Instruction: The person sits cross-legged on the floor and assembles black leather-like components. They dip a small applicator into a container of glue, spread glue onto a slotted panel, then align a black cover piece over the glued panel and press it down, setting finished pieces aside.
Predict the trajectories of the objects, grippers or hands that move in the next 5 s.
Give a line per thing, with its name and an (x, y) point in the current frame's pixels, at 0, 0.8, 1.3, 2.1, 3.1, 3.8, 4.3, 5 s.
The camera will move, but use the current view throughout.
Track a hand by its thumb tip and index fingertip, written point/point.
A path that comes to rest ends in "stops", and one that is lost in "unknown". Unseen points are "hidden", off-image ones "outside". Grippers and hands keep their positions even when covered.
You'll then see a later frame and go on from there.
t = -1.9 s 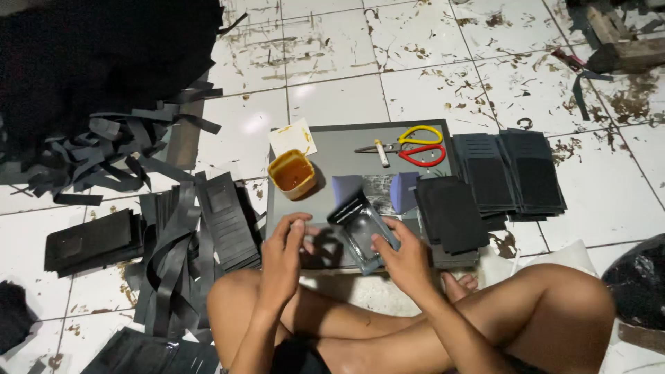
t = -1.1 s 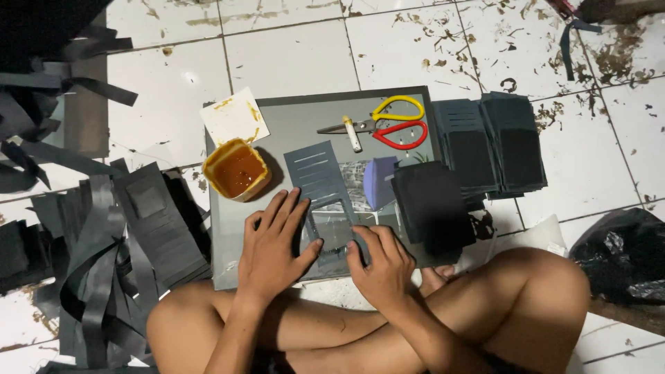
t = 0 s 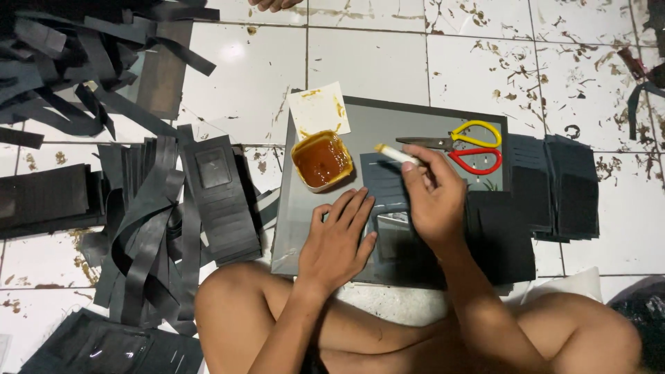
small white glue applicator: (399, 156) (311, 167) (330, 167) (445, 195) (426, 201) (397, 203) (379, 206) (384, 255)
left hand: (375, 234)/(374, 197) (372, 231)/(368, 213) (371, 232)/(366, 202) (375, 232)/(370, 198) (376, 232)/(373, 199) (377, 233)/(372, 199) (376, 232)/(370, 198) (357, 227)/(370, 198)
right hand: (405, 170)/(403, 152) (311, 157)/(310, 156) (331, 162)/(328, 157) (464, 187)/(453, 186) (433, 191)/(430, 191) (400, 195)/(400, 194) (384, 198)/(383, 197) (383, 246)/(385, 249)

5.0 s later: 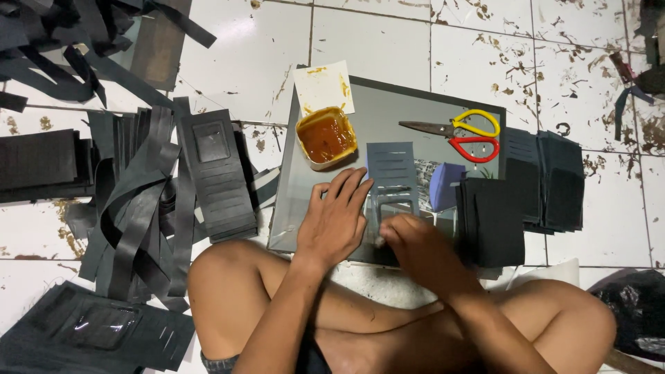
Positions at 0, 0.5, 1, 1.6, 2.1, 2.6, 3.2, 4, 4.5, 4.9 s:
small white glue applicator: (382, 240) (418, 205) (308, 147) (361, 139) (446, 147) (416, 189) (422, 220) (439, 254) (342, 140) (317, 149)
left hand: (357, 211)/(371, 182) (370, 211)/(370, 184) (368, 217)/(365, 188) (367, 210)/(366, 182) (367, 211)/(364, 181) (371, 213)/(370, 183) stops
right hand: (382, 231)/(383, 234) (437, 203)/(434, 188) (305, 138)/(312, 134) (368, 115)/(368, 138) (474, 143)/(465, 131) (423, 193)/(421, 185) (425, 219)/(424, 217) (457, 254)/(452, 245) (352, 142)/(348, 134) (312, 128)/(320, 130)

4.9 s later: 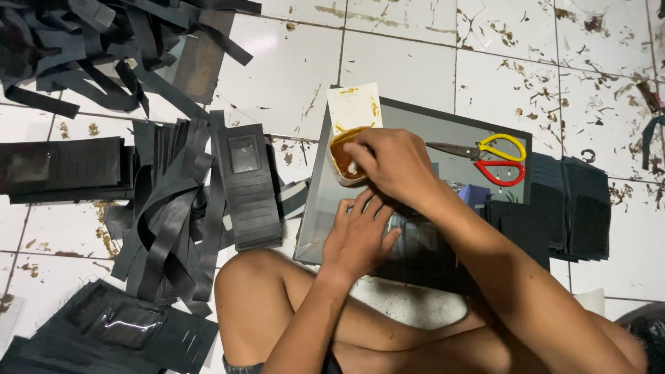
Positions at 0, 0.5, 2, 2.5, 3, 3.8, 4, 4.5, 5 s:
small white glue applicator: (353, 166) (382, 186) (416, 271) (447, 265) (442, 264) (425, 270) (413, 283) (452, 214) (409, 210)
right hand: (350, 147)/(357, 149) (391, 172)/(386, 174) (419, 274)/(419, 267) (455, 269)/(457, 264) (450, 269)/(450, 263) (428, 273)/(429, 269) (413, 286)/(411, 281) (455, 216)/(458, 212) (410, 210)/(412, 206)

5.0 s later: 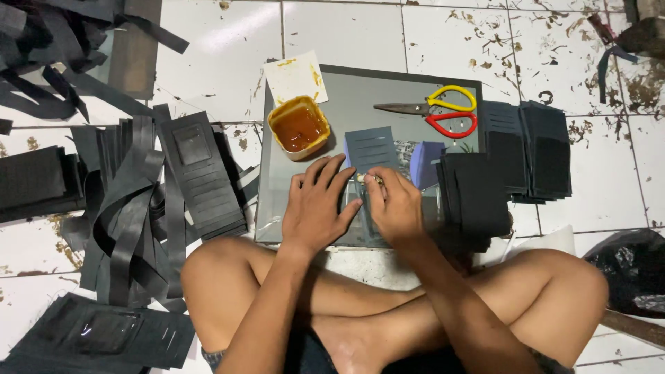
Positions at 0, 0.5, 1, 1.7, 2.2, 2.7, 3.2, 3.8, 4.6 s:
small white glue applicator: (366, 179) (435, 160) (416, 114) (414, 123) stops
left hand: (360, 203)/(353, 170) (358, 201)/(353, 170) (355, 204)/(357, 171) (353, 188)/(355, 165) stops
right hand: (367, 179)/(368, 175) (444, 168)/(454, 161) (409, 128)/(418, 127) (450, 157)/(455, 153) (409, 207)/(394, 194) (410, 212)/(394, 201) (406, 208)/(389, 189) (413, 200)/(415, 194) (423, 259)/(421, 258)

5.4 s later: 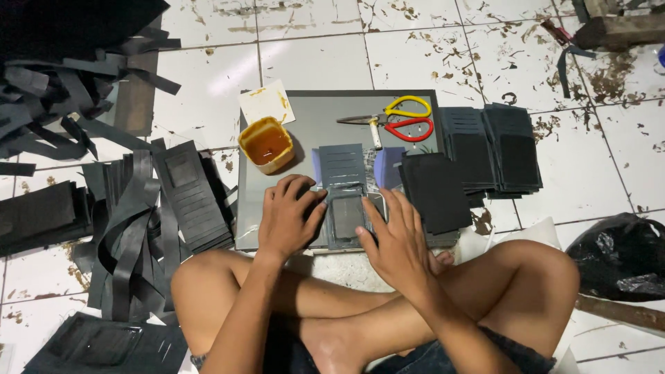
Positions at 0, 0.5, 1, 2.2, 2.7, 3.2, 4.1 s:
right hand: (359, 226)/(364, 201) (356, 221)/(356, 196) (359, 219)/(359, 194) (364, 218)/(358, 203) (369, 214)/(360, 196) (368, 212)/(365, 204) (391, 234)/(399, 256)

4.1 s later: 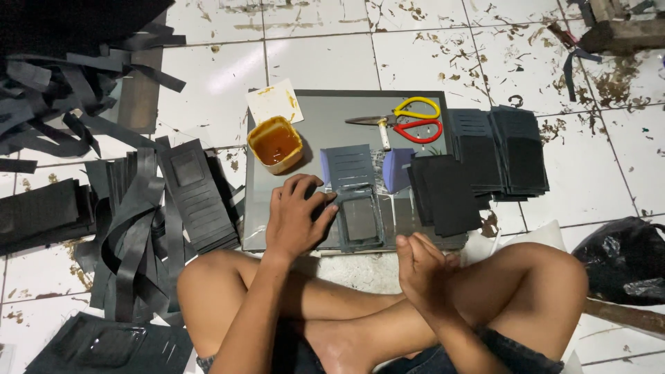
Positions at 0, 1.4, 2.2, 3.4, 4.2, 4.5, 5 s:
black cover piece: (448, 195) (448, 195) (453, 200) (461, 208) stops
left hand: (335, 206)/(331, 197) (323, 212)/(328, 215) (441, 241)/(445, 232) (457, 235)/(457, 235) (460, 238)/(462, 240) (455, 237)/(462, 242) (461, 237)/(461, 237)
right hand: (401, 238)/(409, 261) (454, 249)/(472, 229) (448, 241)/(458, 225) (467, 246)/(472, 240) (457, 245)/(452, 242) stops

